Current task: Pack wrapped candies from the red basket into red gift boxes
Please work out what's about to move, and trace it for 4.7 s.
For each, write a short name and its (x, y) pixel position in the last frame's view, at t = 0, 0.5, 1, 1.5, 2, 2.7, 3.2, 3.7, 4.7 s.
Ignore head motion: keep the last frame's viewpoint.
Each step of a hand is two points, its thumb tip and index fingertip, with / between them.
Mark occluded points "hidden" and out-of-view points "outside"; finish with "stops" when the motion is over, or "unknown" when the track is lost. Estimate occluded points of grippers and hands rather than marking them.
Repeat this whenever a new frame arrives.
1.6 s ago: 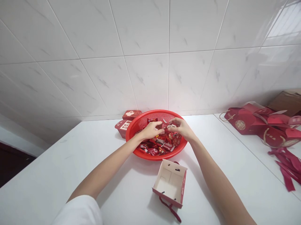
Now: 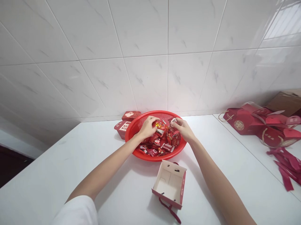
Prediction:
dark red candy packet with white end: (174, 122) (175, 121) (179, 119) (176, 119) (177, 118) (177, 118) (177, 118) (175, 120) (174, 122)
left hand: (155, 127)/(161, 122) (173, 145)/(175, 143) (172, 129)/(168, 130) (171, 119)/(167, 124) (168, 126)/(168, 126) (159, 142)/(162, 135) (160, 138)/(165, 128) (168, 124)/(166, 118) (169, 131)/(168, 122)
right hand: (170, 122)/(171, 125) (171, 120)/(172, 122) (176, 117)/(175, 120) (172, 119)/(171, 121) (174, 117)/(172, 114) (175, 117)/(172, 114) (175, 116)/(172, 114) (172, 119)/(171, 115) (170, 122)/(173, 123)

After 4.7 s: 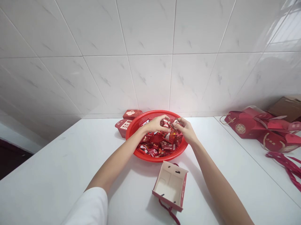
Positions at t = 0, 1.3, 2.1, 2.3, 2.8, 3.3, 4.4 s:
red gift box with rope handles: (170, 186) (170, 186) (170, 186) (176, 191) (189, 174) (192, 173) (193, 176)
dark red candy packet with white end: (176, 122) (183, 121) (192, 151) (188, 157) (197, 154) (190, 174) (190, 174)
red candy packet with round white logo: (166, 124) (167, 128) (175, 162) (175, 172) (191, 182) (191, 182) hidden
left hand: (171, 131)/(170, 122) (169, 135)/(165, 122) (165, 169)/(156, 168) (165, 172)/(164, 170) (172, 162)/(170, 162) (174, 162)/(172, 161) (180, 171)/(197, 160)
right hand: (172, 122)/(175, 124) (181, 122)/(184, 122) (183, 154)/(185, 153) (179, 163)/(181, 163) (190, 155)/(189, 161) (192, 153)/(188, 153) (217, 176)/(212, 172)

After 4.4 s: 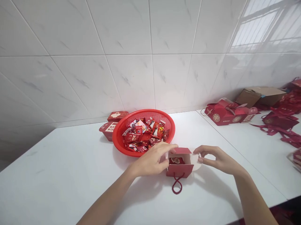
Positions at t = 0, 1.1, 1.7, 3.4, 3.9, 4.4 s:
left hand: (167, 161)/(180, 148) (184, 169)/(185, 144) (179, 172)/(180, 143) unknown
right hand: (197, 158)/(194, 157) (188, 157)/(185, 146) (176, 163)/(176, 158) unknown

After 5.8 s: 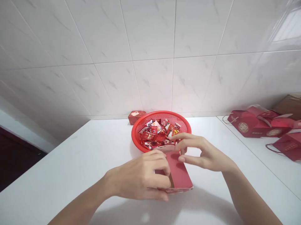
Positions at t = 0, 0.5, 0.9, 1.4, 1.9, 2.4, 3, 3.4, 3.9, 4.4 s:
red gift box with white label: (175, 172) (179, 182) (179, 177) (176, 182) (173, 176) stops
left hand: (171, 197)/(166, 191) (176, 187)/(170, 185) (177, 189)/(171, 180) (174, 206)/(177, 175) (152, 136)/(151, 130) (154, 139)/(158, 129) (162, 138)/(166, 124) (157, 121)/(160, 119) (157, 129)/(155, 130) (157, 130)/(156, 130)
right hand: (179, 159)/(175, 156) (178, 173)/(184, 172) (200, 185)/(197, 171) (195, 183)/(188, 167) (177, 141)/(174, 142) (167, 139)/(166, 137) (165, 137)/(166, 135) (167, 139)/(167, 138) (166, 136)/(167, 137) (166, 135)/(168, 134)

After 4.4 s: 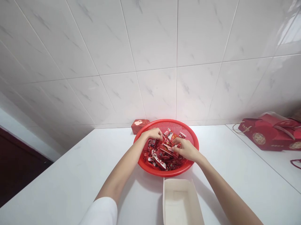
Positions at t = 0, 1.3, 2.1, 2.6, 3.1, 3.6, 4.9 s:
pink and orange candy packet: hidden hidden hidden hidden (171, 143) (175, 140) (180, 135)
left hand: (161, 141)/(161, 142) (172, 137)/(174, 134) (175, 134)/(175, 129) (167, 138)/(171, 134) (174, 144)/(172, 142) (175, 137)/(175, 132) (169, 146)/(172, 143)
right hand: (171, 148)/(173, 146) (174, 140)/(174, 135) (174, 140)/(174, 140) (177, 140)/(175, 140) (177, 140)/(175, 137) (174, 143)/(175, 133) (179, 138)/(180, 134)

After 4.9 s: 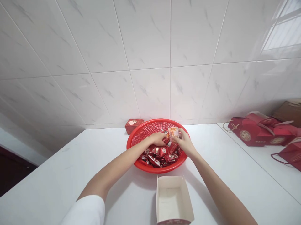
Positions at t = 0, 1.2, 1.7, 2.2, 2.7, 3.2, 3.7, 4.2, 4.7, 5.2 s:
pink and orange candy packet: (174, 133) (176, 129) (175, 130) (175, 131) (175, 131) (175, 131) (177, 132) (174, 137) (179, 135) (182, 170)
bright red candy packet with white lettering: hidden hidden hidden hidden hidden hidden (169, 134) (165, 137) (160, 130) (171, 207)
left hand: (163, 145)/(166, 142) (157, 130)/(158, 133) (162, 147)/(169, 139) (162, 148)/(167, 145) (155, 135)/(154, 137) (167, 127)/(164, 130) (171, 125)/(170, 130) (167, 124)/(167, 128) (162, 122)/(166, 124) (159, 156)/(162, 156)
right hand: (172, 137)/(173, 133) (174, 134)/(176, 129) (174, 134)/(175, 130) (174, 135)/(176, 131) (173, 135)/(175, 130) (172, 134)/(174, 130) (171, 135)/(173, 130) (169, 142)/(170, 140) (173, 139)/(174, 140) (175, 181)/(192, 184)

